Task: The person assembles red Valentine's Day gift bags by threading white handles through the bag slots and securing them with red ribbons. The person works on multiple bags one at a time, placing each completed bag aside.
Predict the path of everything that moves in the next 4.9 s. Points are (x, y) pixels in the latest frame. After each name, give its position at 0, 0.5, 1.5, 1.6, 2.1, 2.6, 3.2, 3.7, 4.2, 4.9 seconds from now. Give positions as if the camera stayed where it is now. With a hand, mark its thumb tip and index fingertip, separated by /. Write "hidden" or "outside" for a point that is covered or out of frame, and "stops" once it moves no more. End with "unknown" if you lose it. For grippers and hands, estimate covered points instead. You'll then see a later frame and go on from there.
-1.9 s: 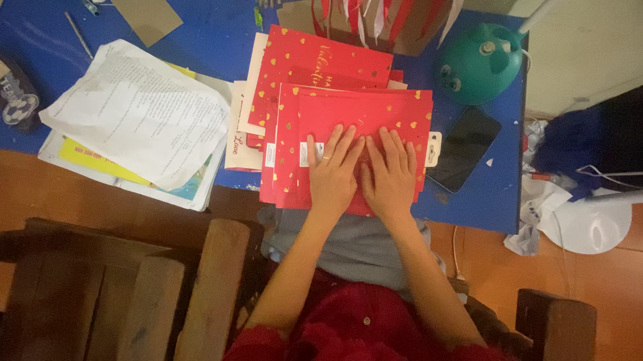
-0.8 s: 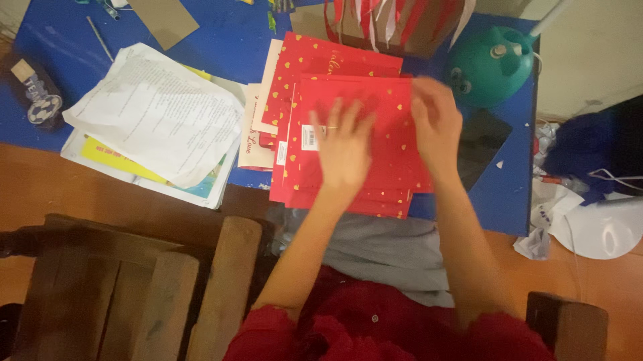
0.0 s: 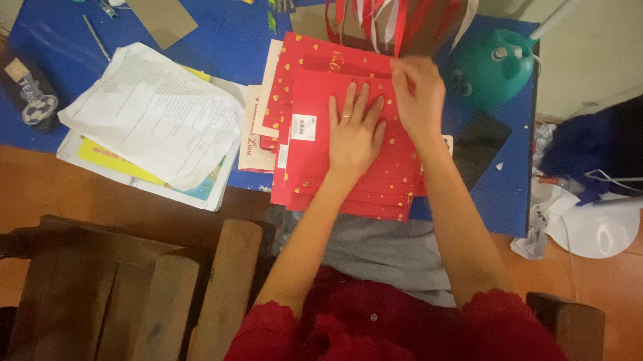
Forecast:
red Valentine's gift bag with gold hearts and barcode: (354, 128) (346, 132) (340, 134) stops
red ribbon handle: (400, 32) (463, 153) (399, 165) (393, 162) (429, 236) (388, 162) (384, 164) (377, 153) (367, 148) (386, 161)
left hand: (387, 121)/(381, 94) (430, 181)/(413, 147) (377, 162)/(376, 149) (372, 159)/(373, 149) (382, 162)/(380, 155) (379, 161)/(379, 154) (376, 158)/(378, 153) (360, 146)/(355, 130) (346, 143)/(346, 140) (380, 161)/(377, 156)
right hand: (394, 64)/(392, 54) (506, 184)/(516, 184) (404, 156)/(408, 149) (398, 161)/(403, 154) (436, 154)/(440, 152) (394, 161)/(399, 159) (389, 162)/(393, 159) (400, 160)/(403, 166) (396, 162)/(399, 154) (398, 162)/(401, 154)

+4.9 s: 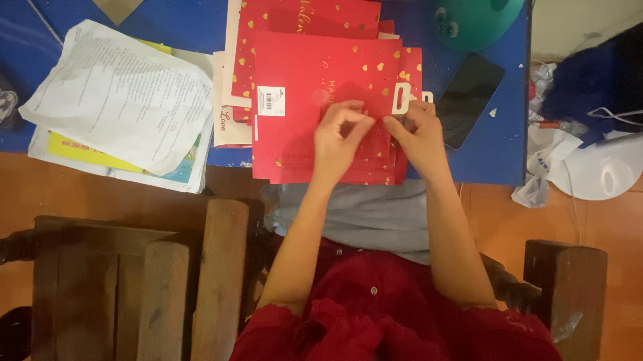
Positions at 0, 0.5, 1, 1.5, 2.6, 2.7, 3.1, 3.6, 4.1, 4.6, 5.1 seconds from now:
red Valentine's gift bag with gold hearts and barcode: (325, 100) (325, 99) (325, 98) (325, 98) (327, 95) (327, 96) (326, 93) (328, 104) (322, 116) (321, 123) (325, 127)
red ribbon handle: (374, 122) (364, 143) (350, 113) (383, 133) (340, 121) (331, 127) (343, 142) (368, 133) (365, 133) (363, 137) (371, 144)
left hand: (368, 123)/(364, 118) (363, 124)/(370, 109) (335, 107)/(346, 107) (372, 132)/(371, 114) (304, 126)/(312, 98) (320, 126)/(317, 102) (309, 130)/(313, 117) (369, 91)/(368, 87) (355, 97)/(351, 99) (362, 101)/(363, 96) (367, 109)/(368, 103)
right hand: (387, 122)/(389, 113) (386, 122)/(388, 113) (388, 122)/(388, 110) (390, 121)/(389, 108) (391, 119)/(389, 112) (391, 119)/(389, 111) (387, 117)/(393, 104) (394, 126)/(400, 92) (386, 136)/(385, 104) (383, 147)/(372, 116) (386, 112)/(388, 102)

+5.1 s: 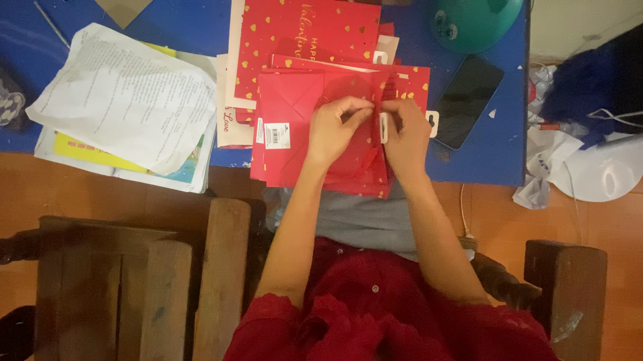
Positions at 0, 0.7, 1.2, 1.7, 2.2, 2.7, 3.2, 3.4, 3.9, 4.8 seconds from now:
red Valentine's gift bag with gold hearts and barcode: (327, 128) (325, 129) (324, 127) (325, 127) (327, 128) (328, 127) (328, 128) (328, 127) (317, 118) (335, 145)
red ribbon handle: (372, 145) (372, 149) (360, 156) (370, 138) (373, 120) (380, 122) (413, 104) (422, 102) (355, 124) hidden
left hand: (368, 111)/(368, 105) (380, 103)/(367, 105) (371, 100)/(365, 104) (376, 101)/(367, 106) (367, 100)/(366, 101) (367, 102)/(368, 103) (396, 138)/(376, 95) (397, 140)/(380, 92) (359, 125)/(358, 93) (387, 162)/(395, 135)
right hand: (387, 113)/(389, 104) (383, 115)/(386, 109) (381, 114)/(383, 105) (384, 112)/(387, 103) (405, 103)/(407, 95) (410, 103)/(413, 95) (436, 95)/(434, 91) (444, 96)/(445, 88) (373, 131)/(365, 98) (394, 128)/(408, 115)

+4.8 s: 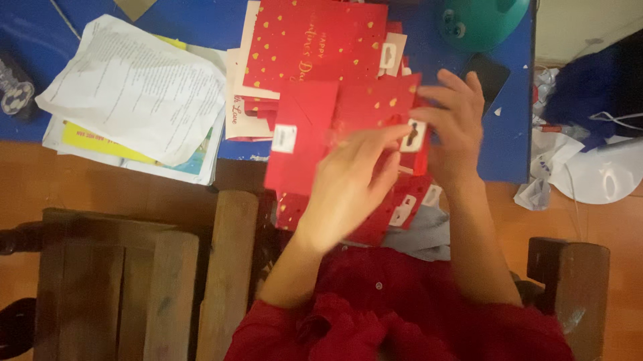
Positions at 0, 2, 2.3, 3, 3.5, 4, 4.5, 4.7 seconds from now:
red Valentine's gift bag with gold hearts and barcode: (344, 138) (301, 126) (322, 118) (317, 114) stops
red ribbon handle: hidden hidden hidden hidden (427, 99) (421, 98) (420, 103) (371, 149)
left hand: (396, 155)/(405, 127) (362, 145)/(356, 124) (368, 134)/(370, 122) (362, 130)/(361, 125) (365, 130)/(364, 127) (360, 147)/(361, 129) (365, 150)/(364, 131) (365, 143)/(363, 130)

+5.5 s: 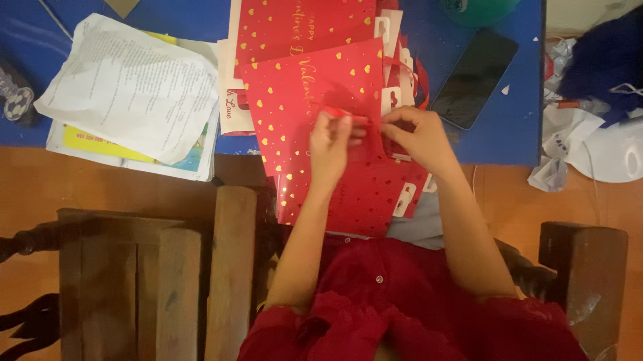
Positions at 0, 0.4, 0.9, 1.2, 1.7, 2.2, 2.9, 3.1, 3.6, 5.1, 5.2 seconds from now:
red Valentine's gift bag with gold hearts and barcode: (315, 106) (315, 107) (310, 106) (309, 106) (314, 115) (334, 132) (329, 145) stops
red ribbon handle: (350, 117) (349, 117) (344, 123) (351, 129) (359, 131) (356, 139) (362, 164) (366, 161) (365, 165) (374, 153) (374, 152)
left hand: (350, 118)/(352, 115) (357, 122)/(359, 120) (319, 112)/(323, 116) (318, 112)/(325, 118) (344, 132)/(345, 134) (311, 123)/(320, 114) (367, 123)/(363, 110) (367, 125)/(363, 112) (361, 123)/(351, 115) (364, 119)/(359, 111) (364, 120)/(359, 111)
right hand: (385, 129)/(383, 126) (385, 132)/(383, 125) (387, 129)/(393, 124) (399, 121)/(403, 109) (378, 128)/(384, 122) (396, 132)/(407, 133) (390, 141)/(394, 124) (389, 142)/(393, 127) (390, 142)/(394, 127) (406, 116)/(404, 97) (401, 122)/(393, 101)

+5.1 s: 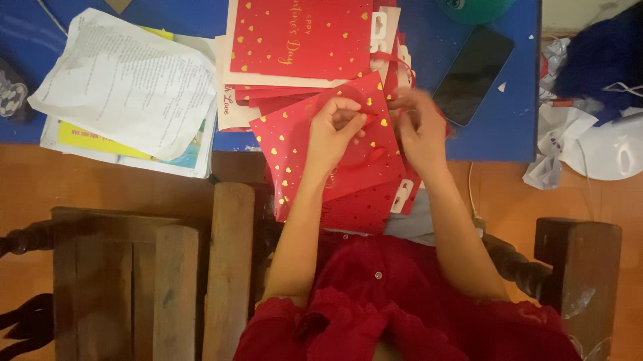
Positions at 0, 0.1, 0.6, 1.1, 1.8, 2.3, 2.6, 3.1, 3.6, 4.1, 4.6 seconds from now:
red ribbon handle: (372, 150) (371, 150) (374, 149) (364, 122) (399, 107) (419, 101) (375, 122) (373, 136) (370, 134) (367, 132) (364, 130)
left hand: (362, 117)/(357, 109) (362, 117)/(356, 109) (360, 118)/(356, 110) (349, 111)/(352, 110) (355, 111)/(359, 104) (397, 143)/(374, 97) (374, 143)/(359, 99) (367, 150)/(360, 109) (355, 146)/(362, 117) (382, 162)/(366, 114) (362, 150)/(340, 105)
right hand: (403, 114)/(401, 94) (399, 119)/(390, 99) (399, 117)/(393, 109) (395, 117)/(395, 107) (420, 98)/(421, 99) (433, 101)/(435, 100) (395, 134)/(392, 122) (414, 142)/(408, 129) (432, 164)/(429, 136) (388, 147)/(380, 137) (429, 127)/(428, 101)

